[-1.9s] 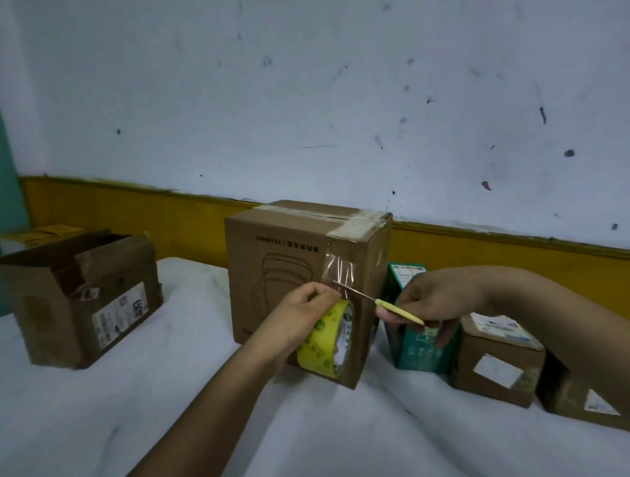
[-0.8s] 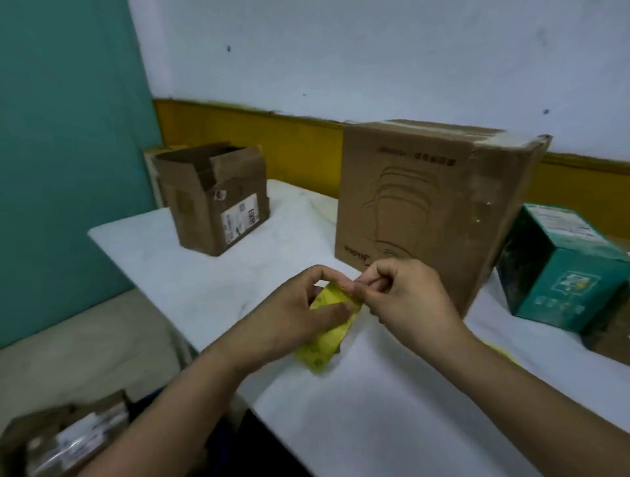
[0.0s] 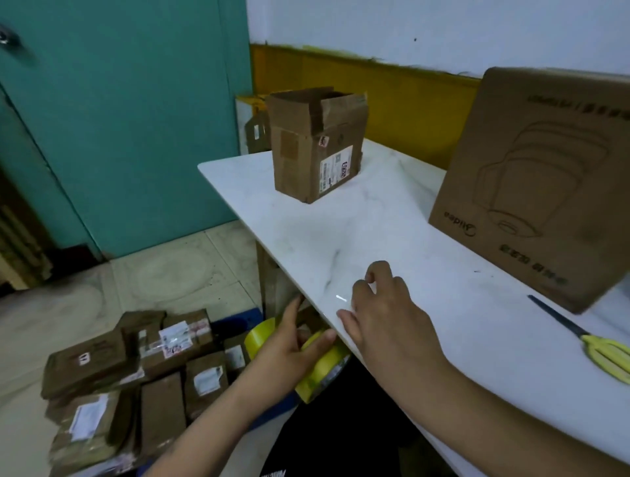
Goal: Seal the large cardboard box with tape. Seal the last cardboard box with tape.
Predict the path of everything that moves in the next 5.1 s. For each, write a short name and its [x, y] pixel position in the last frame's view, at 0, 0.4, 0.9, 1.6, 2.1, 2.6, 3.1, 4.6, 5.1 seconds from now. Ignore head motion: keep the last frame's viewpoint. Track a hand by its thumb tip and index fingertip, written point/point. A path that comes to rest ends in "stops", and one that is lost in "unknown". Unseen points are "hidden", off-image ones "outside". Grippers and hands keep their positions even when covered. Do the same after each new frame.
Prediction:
large printed cardboard box: [546, 177] [546, 177] [559, 195] [550, 192] [572, 191] [578, 210] [531, 197] [528, 192] [578, 199]
yellow packing tape roll: [317, 368] [333, 363] hidden hidden hidden hidden hidden hidden hidden
left hand: [338, 329]/[309, 287] [340, 312]/[286, 233] outside outside [603, 59]/[625, 77] outside [549, 180]/[500, 149] [530, 141]/[493, 156] [526, 141]/[507, 110]
right hand: [343, 322]/[366, 297] [386, 276]/[401, 234] outside outside outside outside [621, 186]/outside [616, 113]/outside outside

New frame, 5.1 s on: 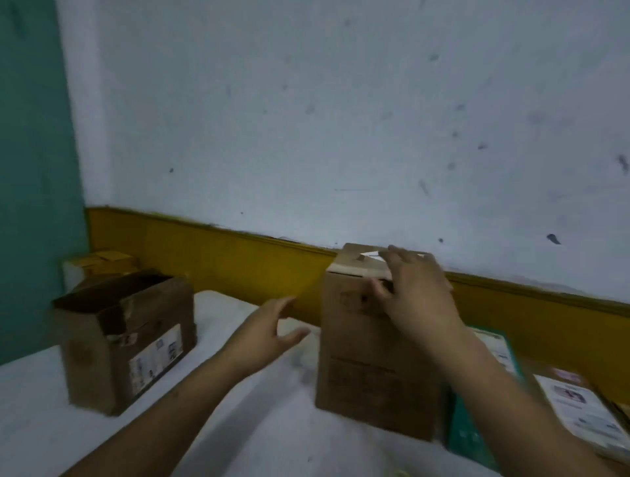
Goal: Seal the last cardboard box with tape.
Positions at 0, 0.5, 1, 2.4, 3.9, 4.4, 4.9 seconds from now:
large printed cardboard box: [382, 341] [369, 326] stops
small worn cardboard box with shipping label: [128, 339] [142, 343] [168, 340] outside hidden hidden outside
left hand: [311, 325]/[298, 294] [59, 317]/[65, 283] [83, 324]/[88, 328] outside outside outside outside
right hand: [367, 277]/[379, 253] [101, 333]/[104, 276] [169, 305]/[155, 303] outside outside outside outside/[345, 475]

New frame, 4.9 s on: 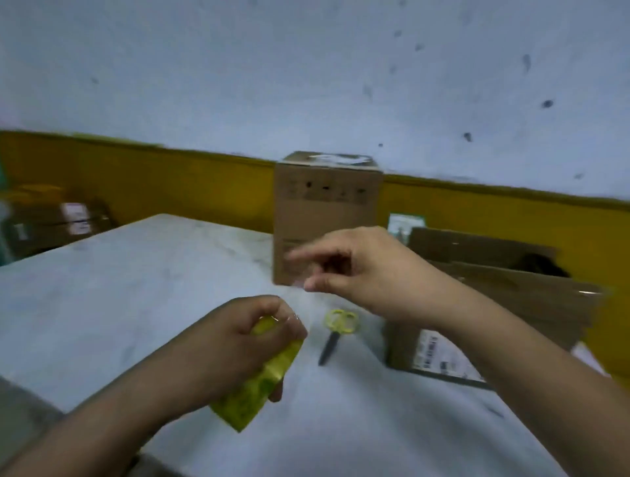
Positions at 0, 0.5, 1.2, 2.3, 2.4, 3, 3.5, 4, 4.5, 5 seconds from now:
small worn cardboard box with shipping label: [487, 310] [487, 310] [483, 302] [475, 303] [475, 300] [489, 298] [491, 298] [492, 299] [482, 300] [482, 300]
yellow packing tape roll: [256, 379] [481, 406] [451, 337] [439, 339] [439, 335] [460, 326] [455, 334] [452, 336] [442, 334] [451, 341]
yellow-handled scissors: [337, 332] [337, 332] [337, 332] [337, 332] [337, 332] [337, 332] [337, 332] [337, 332] [337, 332] [353, 291]
left hand: [307, 312]/[312, 333] [507, 397]/[480, 313] [459, 273]/[460, 267] [461, 279]/[448, 276] [461, 280]/[452, 282] [467, 280]/[434, 282] [466, 285]/[443, 284] [467, 292]/[433, 282] [357, 335]/[328, 330] [347, 305]/[345, 300]
right hand: [300, 285]/[284, 261] [487, 304]/[496, 308] [451, 242]/[454, 245] [432, 282]/[420, 276] [435, 246]/[423, 235] [455, 297]/[432, 323] [445, 296]/[424, 347] [450, 301]/[427, 338] [473, 306]/[458, 325] [412, 320]/[401, 308]

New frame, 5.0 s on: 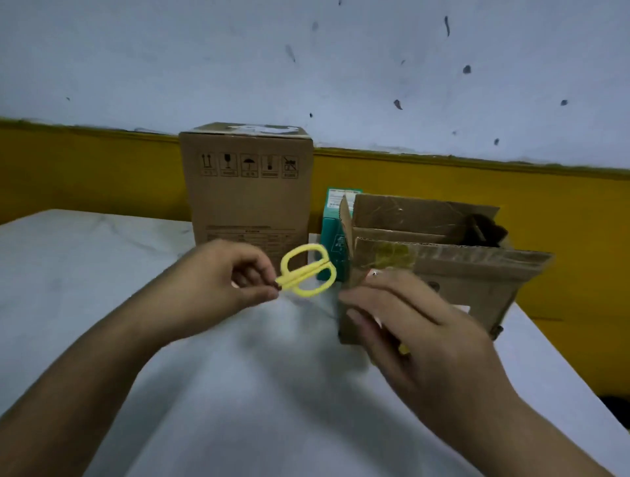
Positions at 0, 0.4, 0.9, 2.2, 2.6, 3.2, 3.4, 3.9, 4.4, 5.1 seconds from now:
small worn cardboard box with shipping label: [433, 275] [433, 275] [433, 275] [433, 275] [433, 275] [433, 275] [414, 266] [412, 262] [410, 256] [405, 255]
yellow packing tape roll: [400, 325] [409, 330] [409, 330] [395, 337] [372, 338] [329, 352] [337, 336] [323, 331] [350, 336] [356, 346]
yellow-handled scissors: [285, 280] [443, 261] [509, 234] hidden [420, 290] [423, 366] stops
left hand: [282, 296]/[279, 291] [416, 253]/[417, 260] [354, 223]/[363, 243] [408, 294]/[404, 275] [387, 298]/[384, 297] [352, 300]/[355, 298] [354, 288]/[357, 286] [341, 277]/[350, 274] [367, 304]/[373, 288] [390, 293]/[390, 295]
right hand: [355, 307]/[342, 294] [466, 264]/[449, 233] [483, 275]/[493, 271] unknown

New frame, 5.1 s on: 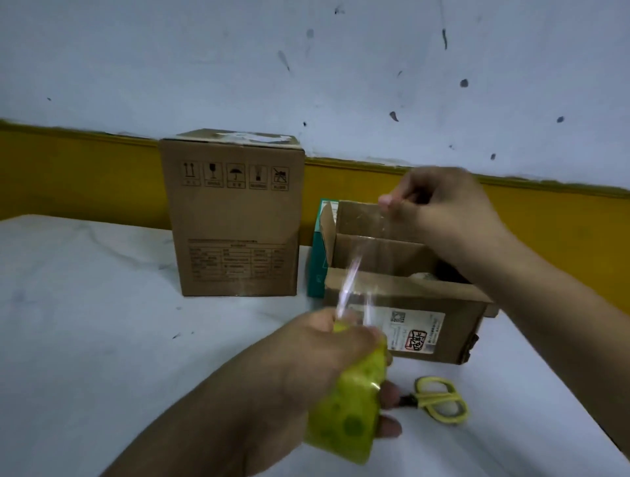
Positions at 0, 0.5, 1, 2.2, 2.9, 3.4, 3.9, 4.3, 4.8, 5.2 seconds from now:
small worn cardboard box with shipping label: [404, 283] [403, 284] [403, 283] [411, 281] [411, 281] [411, 281] [411, 281] [408, 280] [412, 279] [423, 277]
yellow packing tape roll: [348, 395] [351, 426] [348, 424] [367, 348] [363, 361] [366, 365] [354, 361] [349, 360] [342, 346] [321, 337]
yellow-handled scissors: [419, 400] [419, 400] [419, 400] [423, 396] [470, 342] [413, 326] [428, 375] [438, 375] stops
left hand: [387, 328]/[386, 328] [381, 373]/[368, 352] [384, 362]/[388, 346] [382, 308]/[374, 279] [375, 319]/[372, 301] [378, 324]/[380, 312] [364, 318]/[367, 311] [356, 314]/[361, 311] [344, 304]/[349, 301] [322, 288]/[333, 291]
right hand: [369, 202]/[383, 216] [351, 268]/[363, 278] [337, 257]/[344, 258] [442, 404]/[426, 375] [469, 382]/[467, 372] [408, 343]/[405, 345] [446, 374]/[449, 383] [369, 246]/[391, 262] [354, 242]/[380, 244] [322, 253]/[335, 225]

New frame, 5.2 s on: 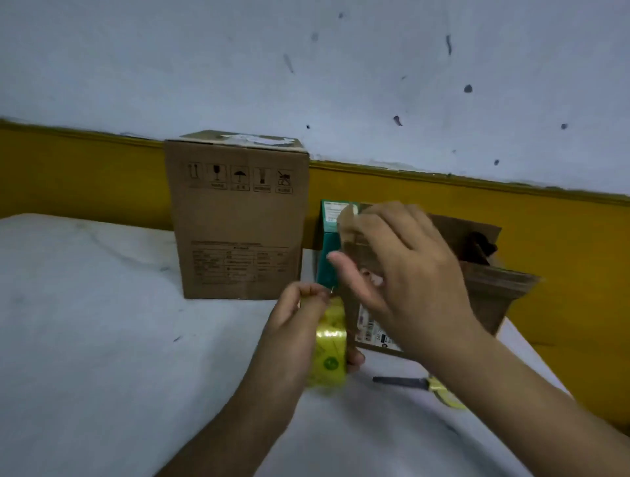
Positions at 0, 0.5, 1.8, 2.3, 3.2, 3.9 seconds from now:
small worn cardboard box with shipping label: [431, 283] hidden [448, 296] [428, 278] [412, 296] [407, 295]
yellow packing tape roll: [326, 342] outside hidden hidden hidden hidden
left hand: [327, 293]/[338, 296] outside [270, 250]/[269, 241] [413, 220]/[400, 210] [399, 247]/[380, 230] [405, 278]/[417, 244]
right hand: [328, 257]/[342, 229] outside [308, 260]/[300, 254] [448, 234]/[442, 244] [439, 258]/[415, 245] [399, 290]/[393, 230]

